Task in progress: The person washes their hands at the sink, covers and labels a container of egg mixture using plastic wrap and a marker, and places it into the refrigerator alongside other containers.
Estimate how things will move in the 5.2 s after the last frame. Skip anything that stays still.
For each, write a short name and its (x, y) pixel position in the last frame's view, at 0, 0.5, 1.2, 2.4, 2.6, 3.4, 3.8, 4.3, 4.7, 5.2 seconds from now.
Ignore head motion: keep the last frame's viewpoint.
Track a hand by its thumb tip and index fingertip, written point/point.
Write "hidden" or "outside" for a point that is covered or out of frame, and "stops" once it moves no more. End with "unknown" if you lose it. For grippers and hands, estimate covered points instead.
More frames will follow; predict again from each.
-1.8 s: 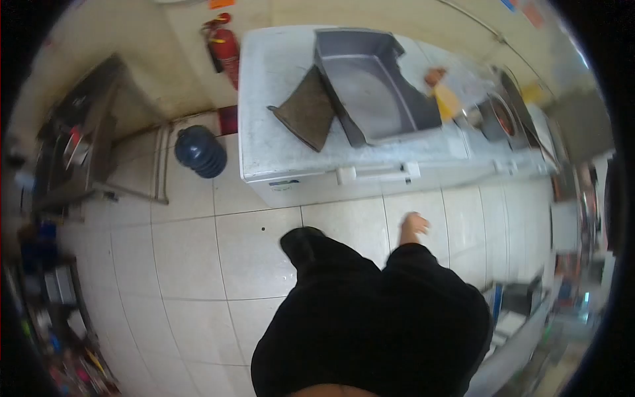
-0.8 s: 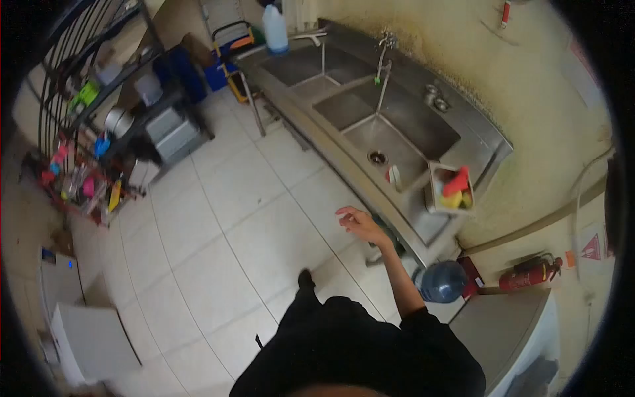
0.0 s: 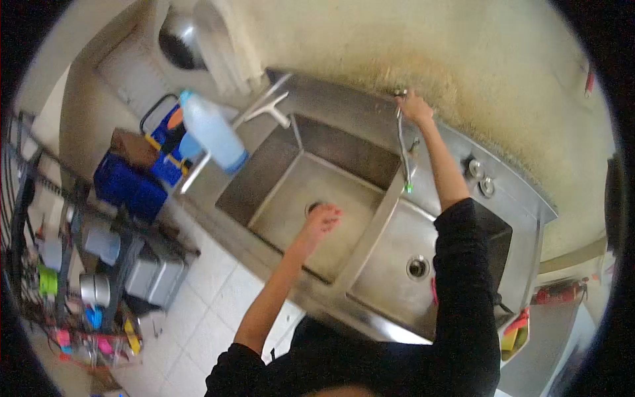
left hand: (329, 207)/(333, 203) (382, 134)/(387, 133) (386, 137)/(388, 137) (311, 189)/(317, 194) (293, 208)/(293, 205) outside unknown
right hand: (399, 96)/(410, 89) (392, 95)/(395, 93) (391, 127)/(387, 125) (356, 137)/(356, 133) (319, 256)/(321, 250) outside outside unknown

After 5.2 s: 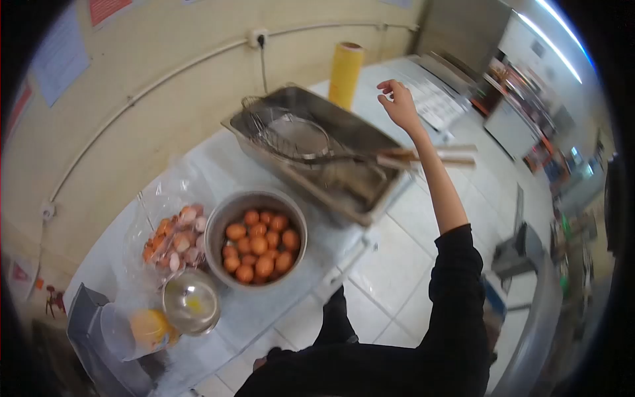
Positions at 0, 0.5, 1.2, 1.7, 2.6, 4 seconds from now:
yellow roll of plastic wrap: (344, 75) (342, 75) (360, 30) (141, 341) (191, 374) (185, 365)
gray plastic tub: (104, 352) (104, 352) (104, 352) (109, 355) (118, 358) (118, 358)
small steel bowl: (190, 303) (190, 303) (190, 303) (190, 303) (190, 303) (215, 241)
left hand: (252, 364)/(244, 363) (292, 364)/(287, 370) outside outside (152, 391)/(149, 384) (147, 377)/(143, 373)
right hand: (379, 95)/(379, 84) (348, 64)/(341, 45) outside (84, 317)/(68, 263) (210, 347)/(211, 345) (216, 270)/(225, 255)

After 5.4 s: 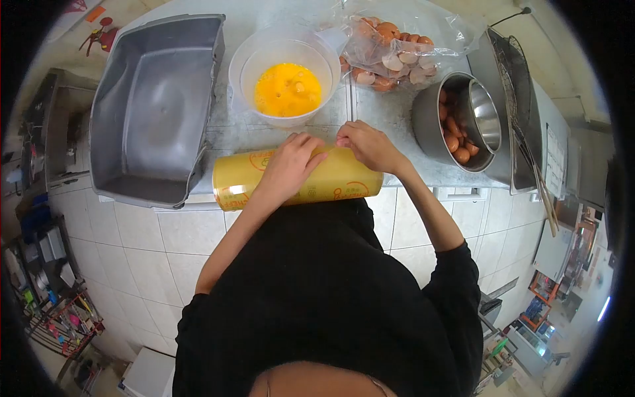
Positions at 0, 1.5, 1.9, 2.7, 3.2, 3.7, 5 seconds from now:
yellow roll of plastic wrap: (298, 179) (290, 183) (287, 176) (303, 171) (302, 166) (301, 165) (300, 160)
clear sheet of plastic wrap: hidden hidden hidden hidden hidden (287, 186) (297, 231)
left hand: (324, 154)/(320, 143) (257, 236)/(244, 243) (248, 222)/(248, 213) (258, 188)/(256, 185) (257, 175)/(245, 170) (262, 204)/(243, 202) (246, 284)/(225, 284)
right hand: (345, 141)/(344, 137) (200, 228)/(208, 218) (199, 214)/(202, 207) (369, 158)/(376, 152) (300, 186)/(305, 178) (322, 174)/(326, 164) (406, 165)/(409, 171)

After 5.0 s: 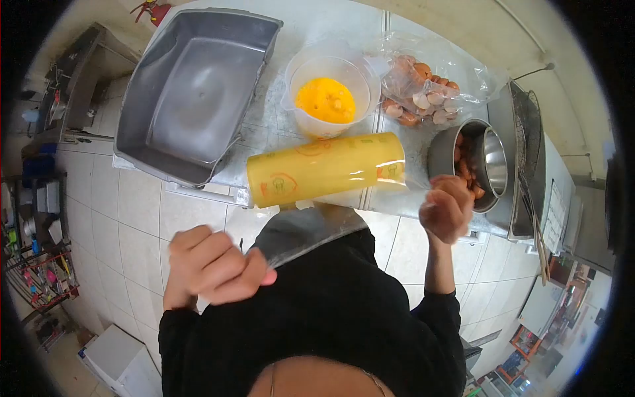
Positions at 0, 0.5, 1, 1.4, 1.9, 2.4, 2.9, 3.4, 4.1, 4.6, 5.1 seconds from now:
yellow roll of plastic wrap: (326, 170) (324, 156) (322, 159) (322, 159) (322, 159) (322, 159) (328, 159) (323, 160) (334, 162) (335, 175) (345, 222)
clear plastic jug of egg mixture: (329, 93) (329, 93) (329, 93) (332, 89) (333, 83) (333, 84) (331, 80) (331, 80) (337, 69) (348, 51) (349, 52)
clear sheet of plastic wrap: (337, 213) (324, 16) (335, 69) (334, 83) (334, 78) (333, 80) (333, 76) (333, 76) (339, 66) (352, 49) (354, 41)
left hand: (274, 259)/(253, 254) outside (307, 38)/(302, 35) (303, 75)/(303, 78) (287, 74)/(289, 80) (302, 83)/(302, 71) (297, 138)/(280, 108) (281, 41)/(280, 29) (297, 73)/(289, 53) (301, 34)/(321, 27) (310, 86)/(296, 73)
right hand: (425, 184)/(429, 188) outside (370, 43)/(369, 40) (368, 60)/(362, 51) (400, 72)/(378, 83) (381, 83)/(376, 80) (403, 169)/(390, 172) (405, 153)/(394, 168) (412, 136)/(408, 154) (373, 111)/(395, 124) (347, 205)/(365, 216)

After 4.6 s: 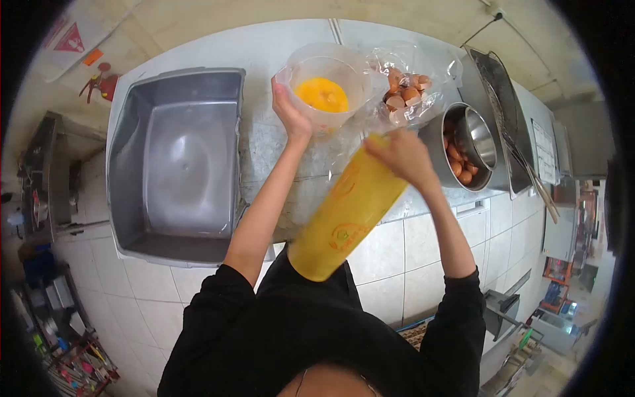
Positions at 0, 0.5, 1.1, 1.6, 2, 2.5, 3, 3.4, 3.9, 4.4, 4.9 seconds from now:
yellow roll of plastic wrap: (347, 208) (369, 246) (477, 222) (456, 139) (461, 168) (459, 156) stops
marker pen: hidden hidden hidden hidden hidden (562, 165) (562, 165) (564, 163) (565, 181) (542, 269) (498, 321)
left hand: (276, 85)/(292, 69) (298, 132)/(278, 121) (342, 142)/(286, 122) (337, 115)/(296, 100) (375, 170)/(364, 170) (461, 247)/(453, 241) (535, 225)/(528, 222) (517, 237)/(511, 237) (558, 217)/(556, 212) (547, 267)/(545, 267) (506, 309)/(504, 314)
right hand: (369, 143)/(389, 146) (370, 235)/(388, 239) (507, 219)/(521, 245) (480, 149)/(496, 163) (507, 244)/(519, 225) (515, 272)/(515, 268) (528, 243)/(523, 244) (567, 169)/(566, 169) (570, 185)/(570, 184) (553, 273)/(551, 272) (515, 329)/(518, 319)

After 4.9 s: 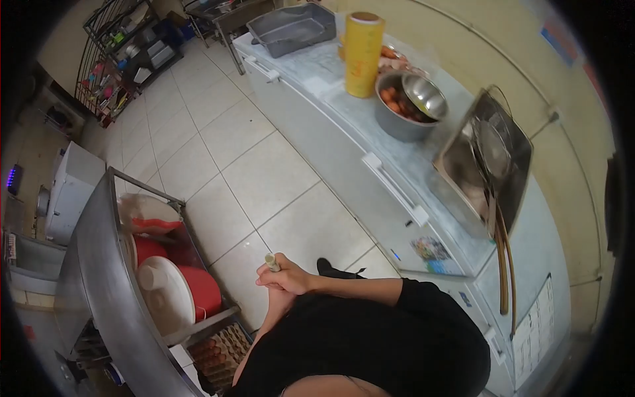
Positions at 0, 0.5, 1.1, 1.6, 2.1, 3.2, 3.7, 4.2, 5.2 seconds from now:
marker pen: (273, 265) (246, 81) (357, 8) (361, 14) (365, 17) (366, 17) (368, 19) (368, 19) (318, 16)
black marker cap: hidden (223, 123) (261, 45) (286, 28) (293, 26) (293, 25) (293, 26) (292, 26) (299, 12)
left hand: (298, 271)/(287, 265) (235, 130)/(239, 116) (261, 47)/(269, 41) (284, 27)/(290, 28) (291, 26)/(296, 27) (292, 25)/(297, 26) (291, 26)/(296, 27) (291, 26)/(296, 27) (297, 12)/(298, 12)
right hand: (260, 274)/(283, 276) (234, 60)/(231, 76) outside (345, 1)/(344, 4) (349, 3)/(348, 7) (353, 2)/(351, 5) (354, 3)/(353, 6) (353, 3)/(352, 7) (304, 1)/(304, 5)

